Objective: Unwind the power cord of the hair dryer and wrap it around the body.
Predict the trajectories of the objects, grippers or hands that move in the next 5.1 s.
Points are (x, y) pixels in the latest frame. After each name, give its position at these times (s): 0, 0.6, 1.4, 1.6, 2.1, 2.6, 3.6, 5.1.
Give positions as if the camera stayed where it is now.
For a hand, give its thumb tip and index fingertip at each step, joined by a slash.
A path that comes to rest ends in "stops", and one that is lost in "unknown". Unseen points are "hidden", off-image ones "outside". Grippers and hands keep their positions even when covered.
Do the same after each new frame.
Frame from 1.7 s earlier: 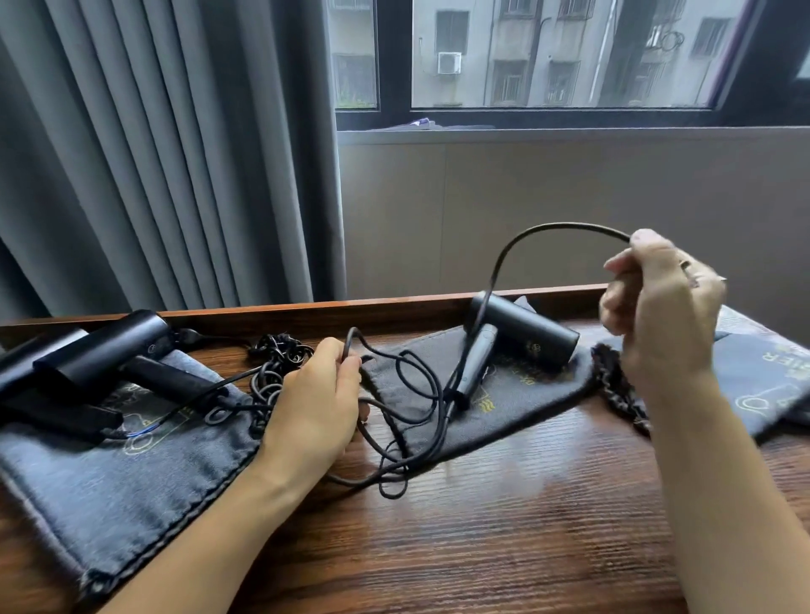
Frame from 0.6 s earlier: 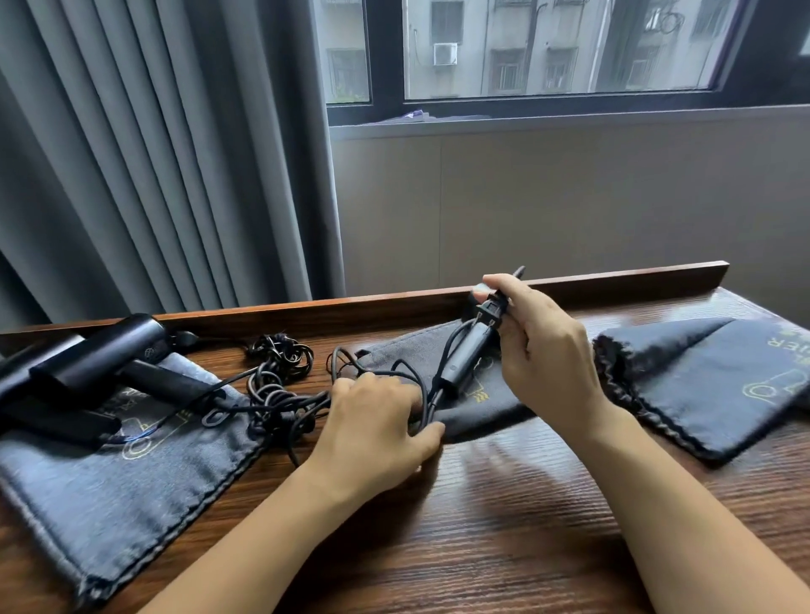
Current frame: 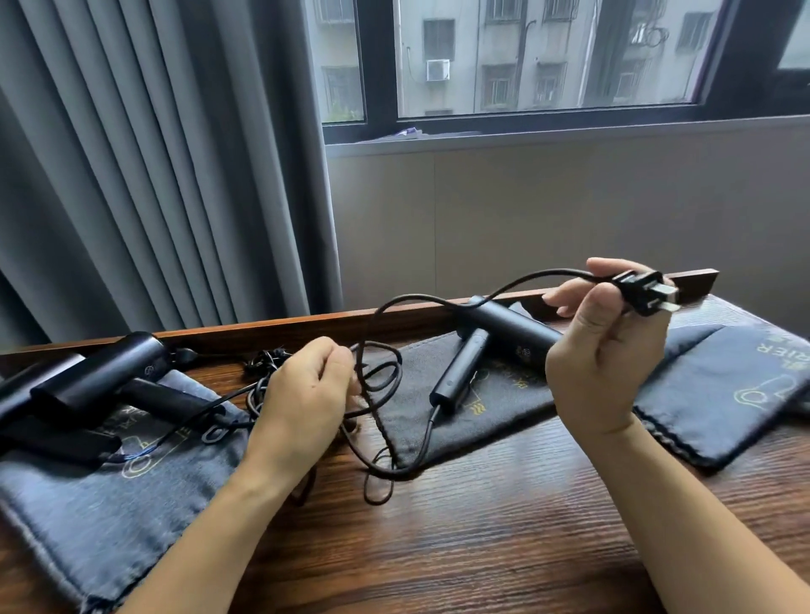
black power cord with plug: (380, 367) (369, 382) (361, 405) (357, 424) (360, 437) (347, 403) (362, 397) (404, 386)
left hand: (341, 351)/(348, 388) (335, 331)/(349, 352) (313, 318)/(335, 336) (323, 317)/(344, 335) (341, 342)/(356, 348) (308, 321)/(323, 328) (293, 319)/(303, 319) (420, 406)/(409, 387)
right hand: (608, 277)/(598, 268) (444, 323)/(425, 305) (394, 325)/(384, 327) (376, 348)/(365, 347) (383, 351)/(388, 334) (364, 404)/(339, 381) (407, 367)/(408, 372) (454, 284)/(427, 305)

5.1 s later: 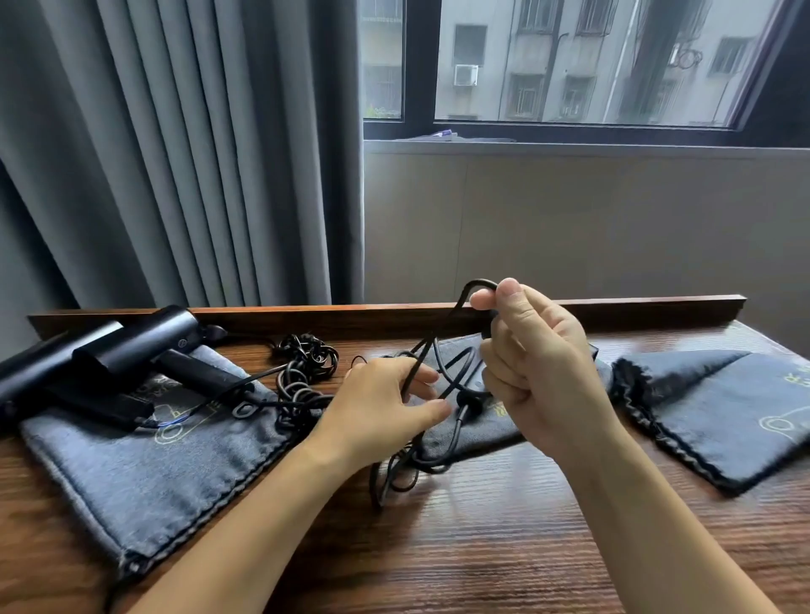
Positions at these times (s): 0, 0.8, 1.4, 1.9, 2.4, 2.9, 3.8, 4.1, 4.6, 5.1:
black power cord with plug: (440, 380) (444, 411) (424, 411) (422, 404) (432, 412) (426, 473) (336, 572) (379, 549) (452, 585) (423, 520)
left hand: (451, 401)/(440, 382) (393, 346)/(403, 349) (389, 343)/(402, 357) (375, 343)/(375, 345) (380, 340)/(380, 340) (374, 310)/(385, 345) (311, 318)/(315, 325) (318, 384)/(321, 390) (411, 503)/(436, 470) (470, 427)/(458, 412)
right hand: (505, 284)/(476, 302) (481, 411)/(484, 397) (439, 356)/(437, 387) (457, 363)/(441, 349) (506, 295)/(476, 301) (565, 368)/(548, 370) (473, 539)/(448, 549) (513, 564)/outside (496, 489)/(511, 480) (538, 373)/(542, 347)

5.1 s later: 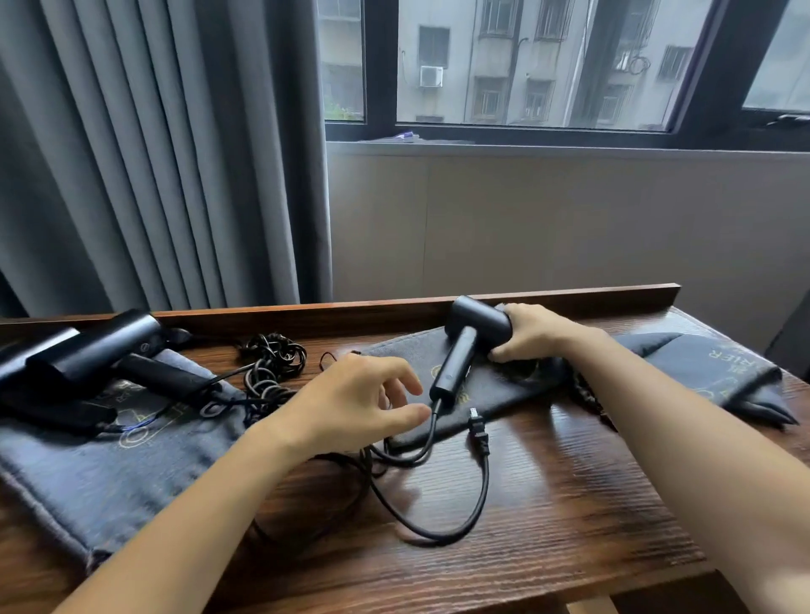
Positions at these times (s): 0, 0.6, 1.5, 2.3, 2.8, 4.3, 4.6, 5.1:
black folding hair dryer: (478, 329) (447, 249) (438, 311) (406, 324) (409, 312) (278, 276) (186, 194) (278, 284)
black power cord with plug: (399, 500) (399, 500) (399, 500) (399, 500) (399, 500) (344, 464) (356, 463) (387, 473)
left hand: (429, 411)/(419, 398) (427, 319)/(416, 343) (382, 317)/(400, 329) (386, 322)/(433, 324) (406, 349)/(392, 293) (322, 292)/(331, 261) (235, 194)/(265, 175) (307, 303)/(333, 266)
right hand: (496, 360)/(500, 337) (455, 291)/(488, 246) (426, 316)/(415, 298) (416, 300)/(405, 311) (387, 352)/(392, 302) (358, 371)/(350, 373) (394, 341)/(396, 364) (398, 381)/(408, 389)

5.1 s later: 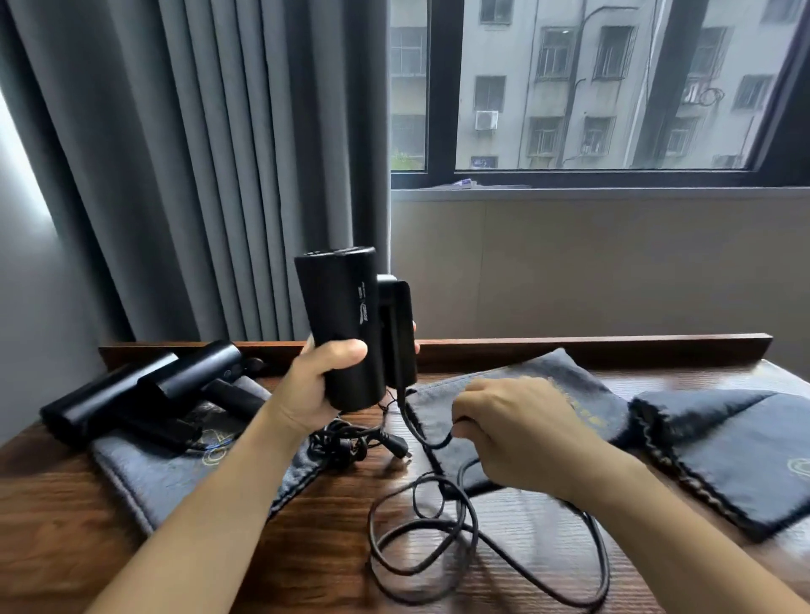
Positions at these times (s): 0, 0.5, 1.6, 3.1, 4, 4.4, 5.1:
black folding hair dryer: (352, 327) (396, 351) (402, 368) (302, 316) (383, 367) (334, 332) (240, 297)
black power cord with plug: (449, 519) (449, 525) (480, 468) (434, 484) (477, 468) (430, 470) (409, 446)
left hand: (378, 347)/(399, 311) (407, 372)/(401, 331) (397, 387)/(415, 380) (338, 329)/(322, 306) (386, 396)/(413, 384) (347, 352)/(373, 339) (262, 305)/(266, 294)
right hand: (457, 425)/(467, 433) (413, 404)/(447, 409) (438, 294)/(470, 308) (426, 444)/(448, 453) (445, 304)/(447, 332) (412, 410)/(410, 419) (449, 479)/(447, 507)

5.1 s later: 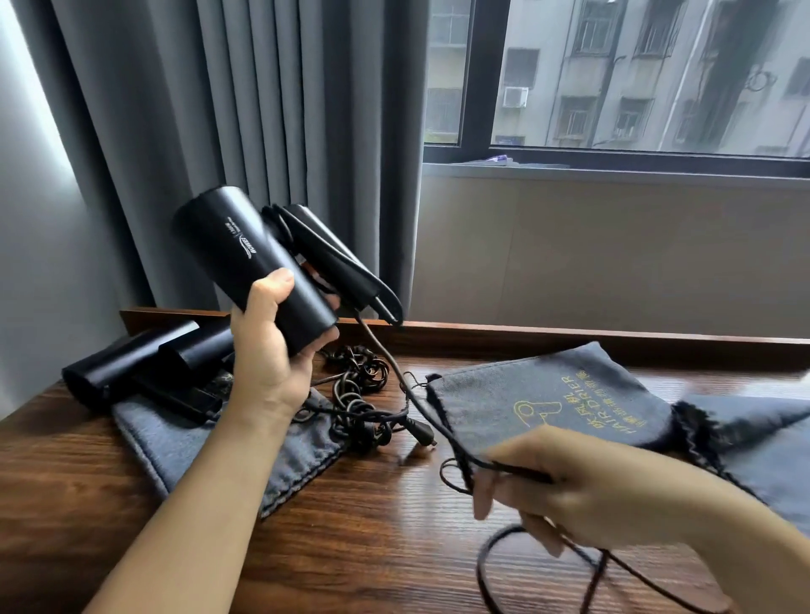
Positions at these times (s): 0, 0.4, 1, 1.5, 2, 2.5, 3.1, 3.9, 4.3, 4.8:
black folding hair dryer: (268, 266) (357, 302) (418, 364) (367, 314) (343, 297) (423, 376) (340, 294) (375, 332) (436, 394) (368, 322)
black power cord with plug: (443, 437) (550, 352) (490, 351) (424, 361) (409, 353) (481, 359) (384, 284) (447, 371) (497, 387) (430, 305)
left hand: (293, 276)/(295, 264) (364, 329)/(382, 319) (409, 385)/(451, 385) (373, 339)/(407, 328) (360, 321)/(370, 303) (413, 398)/(450, 402) (333, 312)/(380, 295) (363, 353)/(409, 347) (420, 419)/(464, 410) (365, 340)/(411, 328)
right hand: (488, 476)/(484, 507) (625, 281)/(607, 310) (563, 254)/(552, 281) (451, 407)/(438, 399) (499, 482)/(455, 458) (559, 271)/(530, 279) (438, 423)/(432, 421) (643, 260)/(594, 271) (538, 240)/(530, 242) (457, 372)/(459, 398)

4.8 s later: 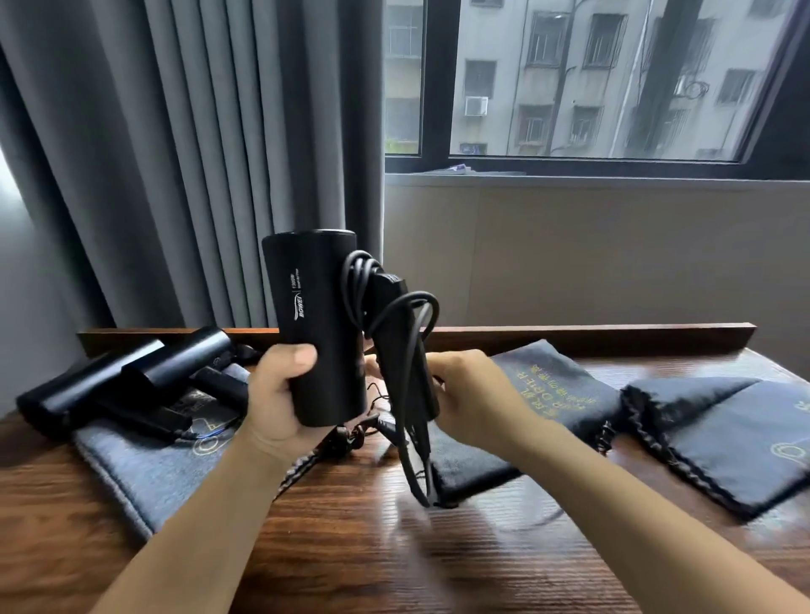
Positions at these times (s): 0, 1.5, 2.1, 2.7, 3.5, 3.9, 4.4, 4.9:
black folding hair dryer: (332, 329) (320, 315) (340, 323) (376, 366) (327, 319) (362, 336) (403, 369) (423, 378)
black power cord with plug: (392, 310) (362, 288) (384, 323) (426, 341) (359, 302) (403, 325) (452, 360) (466, 364)
left hand: (328, 347)/(373, 333) (316, 332)/(361, 321) (352, 340)/(361, 339) (370, 386)/(412, 394) (325, 320)/(362, 319) (373, 355)/(379, 346) (404, 395)/(417, 373) (428, 395)/(437, 387)
right hand: (421, 373)/(424, 397) (443, 436)/(419, 409) (441, 376)/(453, 381) (449, 309)/(447, 331) (410, 457)/(420, 457) (419, 433)/(422, 416) (481, 303)/(487, 305) (484, 337)/(487, 293)

